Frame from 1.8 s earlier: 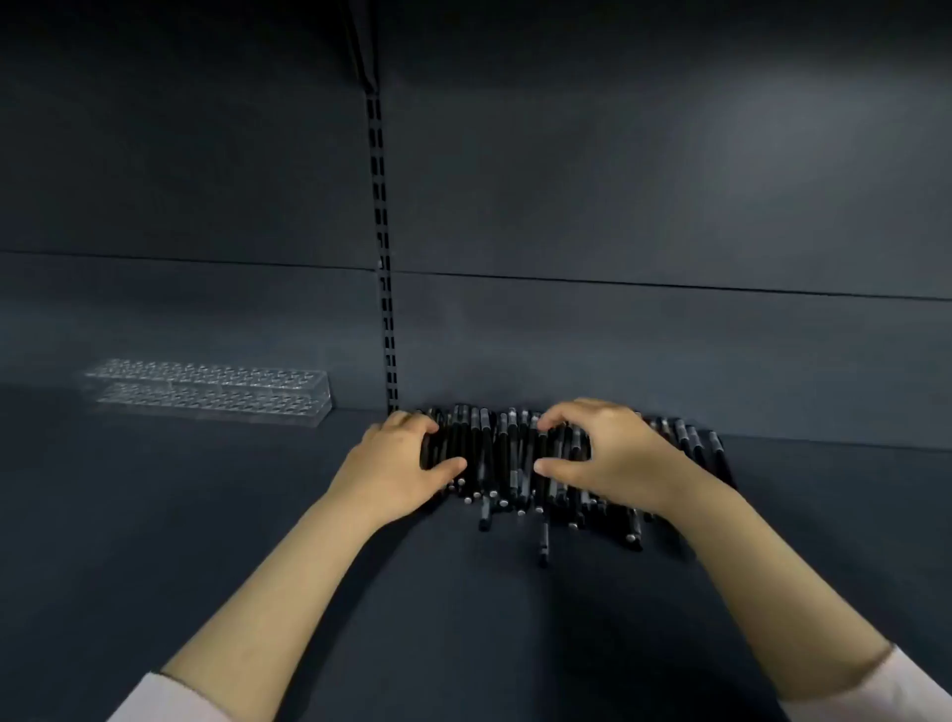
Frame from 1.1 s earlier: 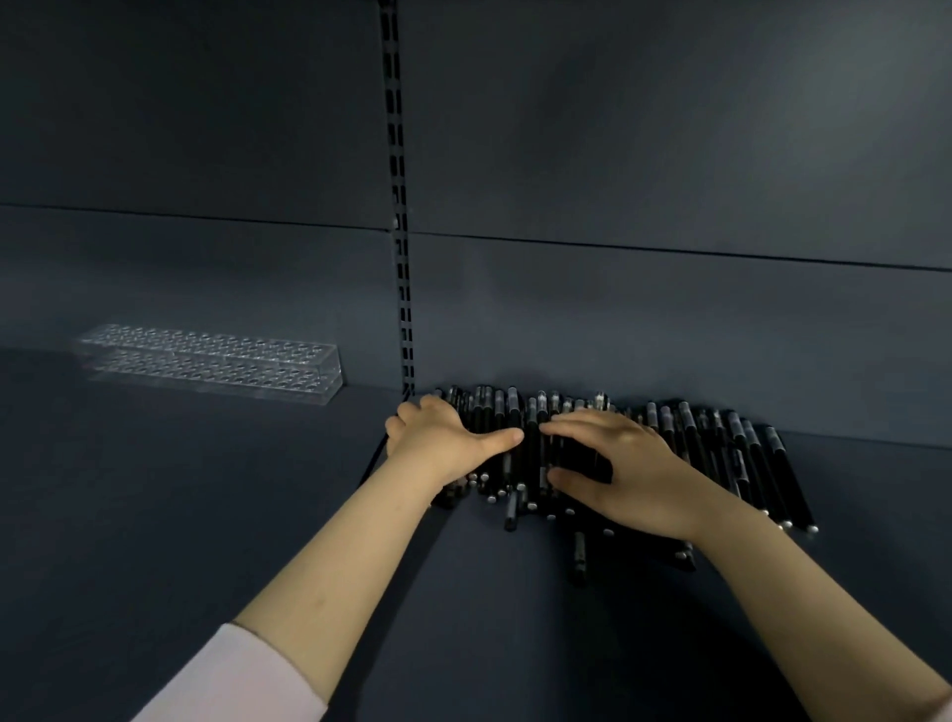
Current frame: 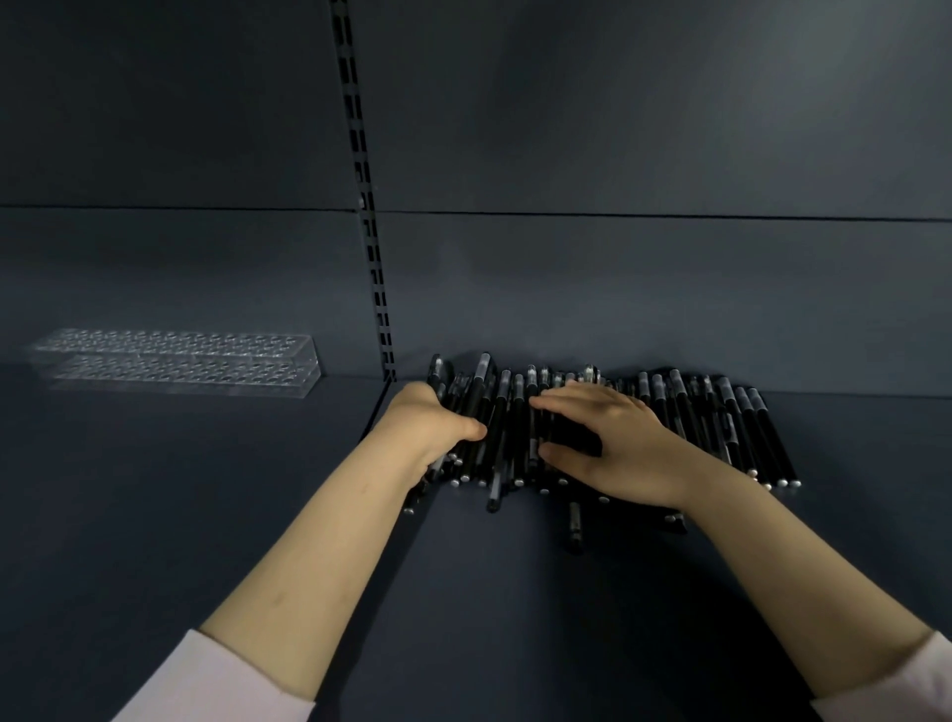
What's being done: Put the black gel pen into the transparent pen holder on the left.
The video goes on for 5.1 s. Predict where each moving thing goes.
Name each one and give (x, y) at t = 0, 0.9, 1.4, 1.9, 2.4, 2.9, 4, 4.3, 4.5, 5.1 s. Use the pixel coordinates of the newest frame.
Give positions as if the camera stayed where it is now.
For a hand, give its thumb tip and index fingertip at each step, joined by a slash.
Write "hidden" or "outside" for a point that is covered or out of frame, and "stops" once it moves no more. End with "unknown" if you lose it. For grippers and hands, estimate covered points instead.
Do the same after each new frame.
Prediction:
bunch of black gel pens: (449, 421) (424, 426) (393, 447) (48, 566) outside outside outside outside outside outside
left hand: (485, 425)/(452, 413) (456, 428)/(418, 409) (423, 451)/(427, 443) (67, 558)/(100, 536) outside outside outside outside outside outside
right hand: (542, 445)/(528, 390) (541, 448)/(527, 392) (510, 396)/(497, 396) (139, 437)/(156, 441) outside outside outside outside outside outside

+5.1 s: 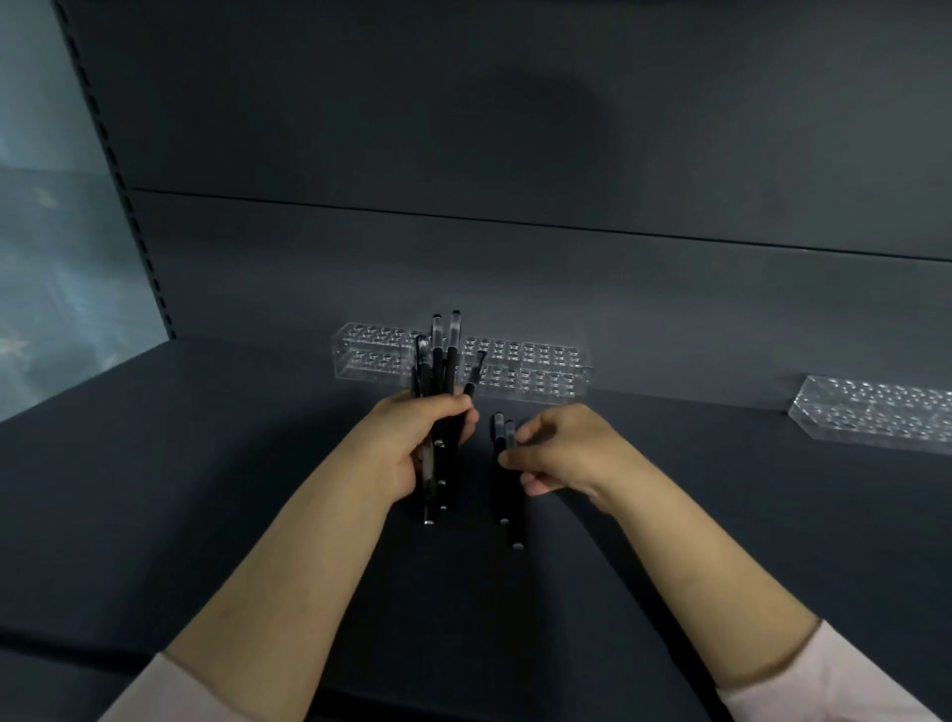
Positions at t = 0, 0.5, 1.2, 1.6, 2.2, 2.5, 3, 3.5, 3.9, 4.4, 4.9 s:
bunch of black gel pens: (437, 414) (464, 423) (445, 412) (469, 412) (455, 416) (457, 421) (439, 418) (449, 418) (475, 420) (466, 420) (481, 433)
black gel pen: (470, 390) (510, 420) (531, 473) stops
black gel pen: hidden hidden hidden (495, 421) (554, 471) (546, 475) stops
black gel pen: hidden hidden hidden hidden (485, 384) (502, 398) (585, 446) (555, 472) stops
black gel pen: hidden hidden hidden hidden hidden hidden hidden (467, 429) (496, 436) (570, 473) (568, 476)
black gel pen: hidden hidden hidden hidden hidden hidden hidden hidden (515, 367) (494, 378) (529, 408)
left hand: (472, 402)/(473, 397) (498, 414)/(511, 418) (477, 398)/(489, 398) (503, 411)/(506, 410) (488, 406)/(496, 408) (497, 412)/(498, 412) (476, 400)/(483, 405) (478, 405)/(487, 407) (507, 410)/(514, 407) (499, 411)/(505, 412) (523, 430)/(530, 426)
right hand: (501, 455)/(517, 440) (521, 377)/(528, 377) (518, 431)/(536, 428) (520, 379)/(517, 386) (538, 432)/(553, 428) (535, 385)/(540, 408) (569, 409)/(573, 415) (537, 428)/(548, 421) (519, 382)/(522, 379) (560, 422)/(570, 428) (531, 374)/(522, 384)

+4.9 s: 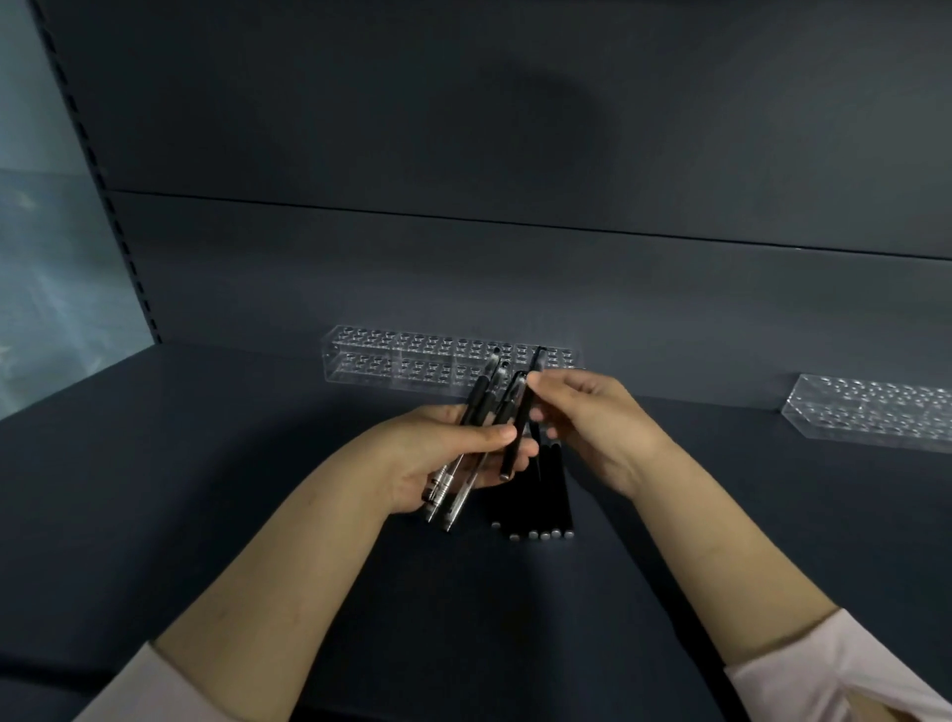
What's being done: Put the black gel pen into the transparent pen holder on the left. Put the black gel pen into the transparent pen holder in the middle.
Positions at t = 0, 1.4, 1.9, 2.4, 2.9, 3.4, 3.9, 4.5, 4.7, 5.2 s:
bunch of black gel pens: (474, 439) (793, 433) (944, 468) outside hidden hidden hidden hidden hidden hidden
black gel pen: (524, 412) (580, 472) (580, 472) (580, 472) (580, 472) (580, 472) (580, 472) (580, 472) hidden hidden
clear-barrel black gel pen: hidden (839, 440) outside outside outside outside outside stops
clear-barrel black gel pen: hidden (788, 421) (933, 466) outside outside outside outside outside stops
left hand: (518, 435)/(524, 431) (825, 412)/(832, 430) outside outside outside outside outside outside outside outside
right hand: (525, 377)/(516, 388) (951, 387)/outside outside outside outside outside outside outside outside outside

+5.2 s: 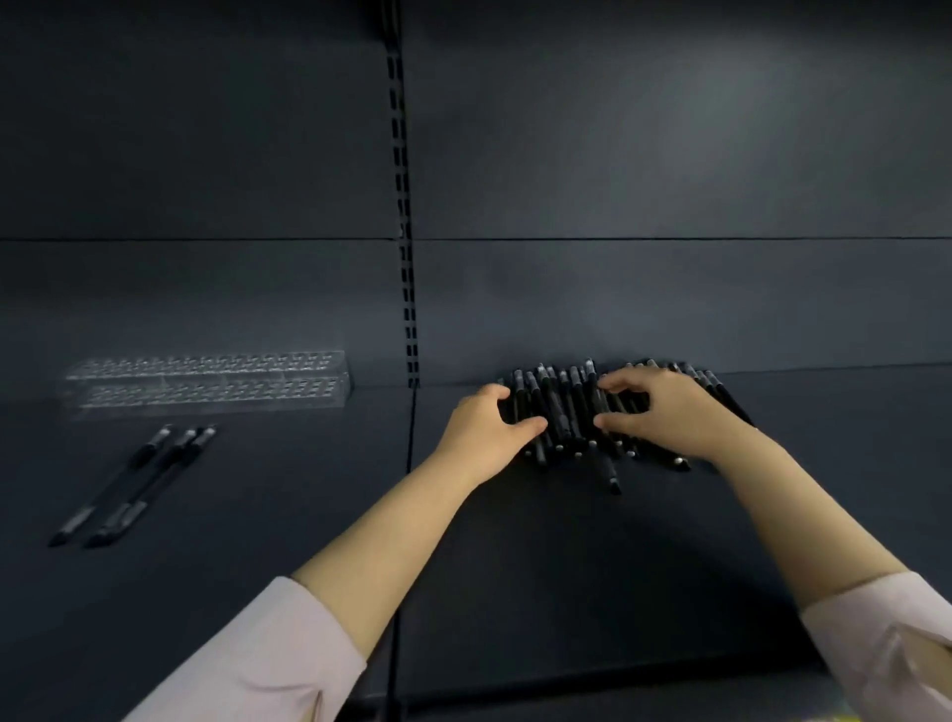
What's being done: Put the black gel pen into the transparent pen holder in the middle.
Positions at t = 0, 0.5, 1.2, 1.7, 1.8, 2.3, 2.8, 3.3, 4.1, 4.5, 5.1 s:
bunch of black gel pens: (528, 414) (541, 411) (538, 404) (513, 405) (508, 411) (492, 409) (139, 427) (43, 441) (97, 439) (84, 439) (85, 440)
clear-barrel black gel pen: hidden hidden hidden hidden hidden (540, 396) (197, 422) (143, 482) (42, 477) stops
clear-barrel black gel pen: hidden hidden hidden hidden hidden hidden hidden hidden (40, 417) (165, 470) (156, 478)
left hand: (546, 413)/(509, 382) (581, 393)/(501, 390) (558, 399)/(530, 394) (544, 396)/(499, 388) (544, 397)/(495, 390) (520, 399)/(507, 405) (178, 410)/(195, 411) (68, 425)/(85, 425) (121, 418)/(145, 410) (112, 409)/(136, 414) (113, 420)/(139, 422)
right hand: (594, 420)/(595, 381) (606, 416)/(594, 375) (612, 414)/(600, 375) (611, 394)/(604, 370) (611, 387)/(605, 368) (528, 365)/(527, 373) (276, 369)/(272, 373) (225, 440)/(233, 431) (150, 395)/(156, 388) (229, 432)/(234, 428) (176, 384)/(176, 397)

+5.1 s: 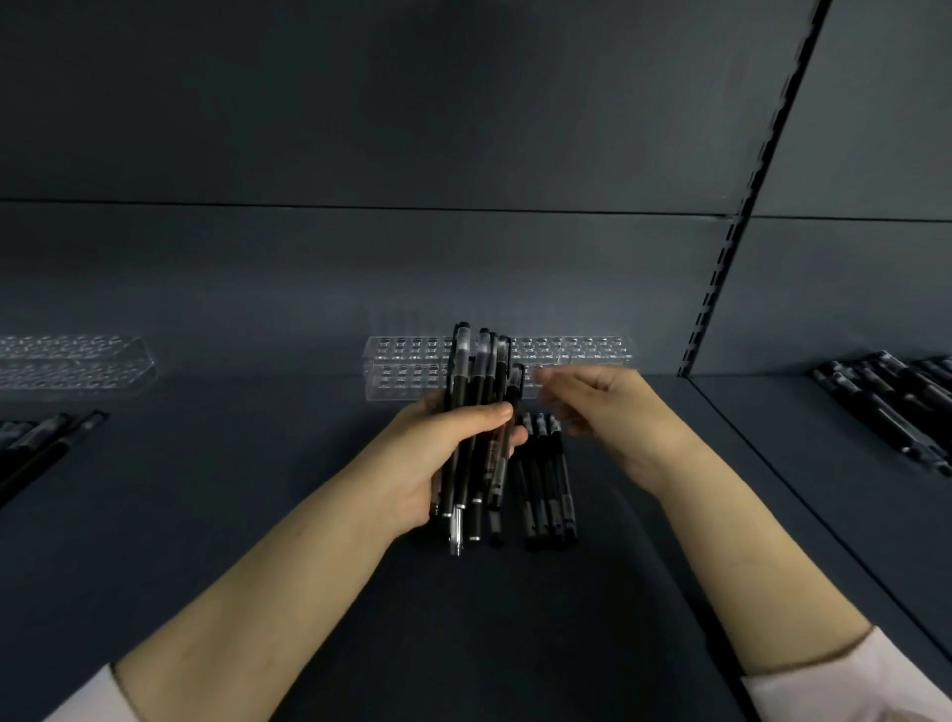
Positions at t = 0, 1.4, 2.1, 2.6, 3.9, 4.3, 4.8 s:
bunch of black gel pens: (474, 432) (482, 451) (472, 453) (468, 455) (49, 446) outside outside
clear-barrel black gel pen: (506, 435) (596, 488) (596, 488) (596, 488) hidden hidden hidden
clear-barrel black gel pen: hidden (532, 436) (613, 457) (611, 481) hidden hidden hidden
black gel pen: hidden hidden hidden (504, 431) (173, 431) (64, 465) (70, 479)
left hand: (518, 414)/(519, 413) (528, 430)/(538, 429) (515, 425)/(526, 429) (514, 425)/(513, 431) (84, 392)/(122, 401) outside outside
right hand: (539, 373)/(530, 386) (526, 382)/(528, 382) (599, 401)/(613, 397) (580, 427)/(602, 421) (187, 360)/(188, 356) (86, 402)/(80, 400) (71, 404)/(85, 410)

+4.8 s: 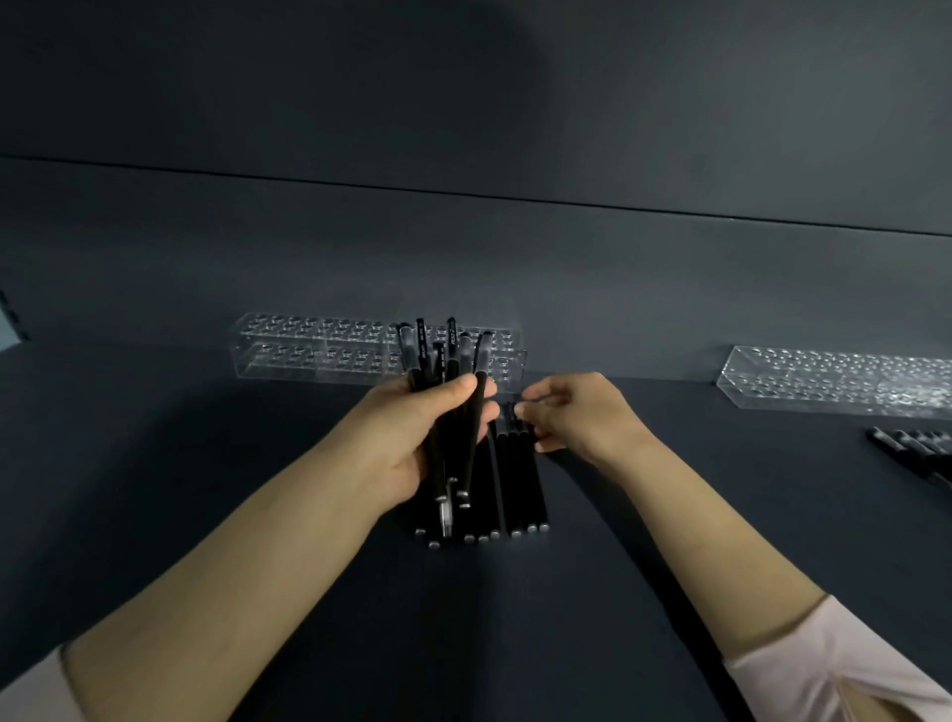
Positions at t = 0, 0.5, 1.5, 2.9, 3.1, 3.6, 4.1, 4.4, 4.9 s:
bunch of black gel pens: (448, 420) (456, 430) (467, 451) (468, 441) (473, 433) (584, 445) hidden hidden hidden
black gel pen: (474, 417) (543, 401) (560, 475) hidden hidden hidden hidden hidden hidden
black gel pen: hidden hidden (495, 429) (574, 482) stops
pair of clear-barrel gel pens: hidden hidden hidden hidden hidden (602, 447) outside outside outside
black gel pen: hidden hidden hidden hidden hidden (569, 448) (870, 466) (951, 474) (947, 474)
left hand: (479, 386)/(491, 390) (490, 392)/(502, 402) (507, 428)/(516, 424) (492, 416)/(504, 415) (495, 413)/(505, 418) (631, 413)/(637, 415) (904, 425)/(890, 430) outside/(938, 440) outside/(945, 444)
right hand: (519, 396)/(520, 401) (567, 343)/(555, 342) (515, 369)/(512, 361) (536, 425)/(542, 408) (535, 368)/(532, 384) (628, 347)/(617, 345) outside outside outside

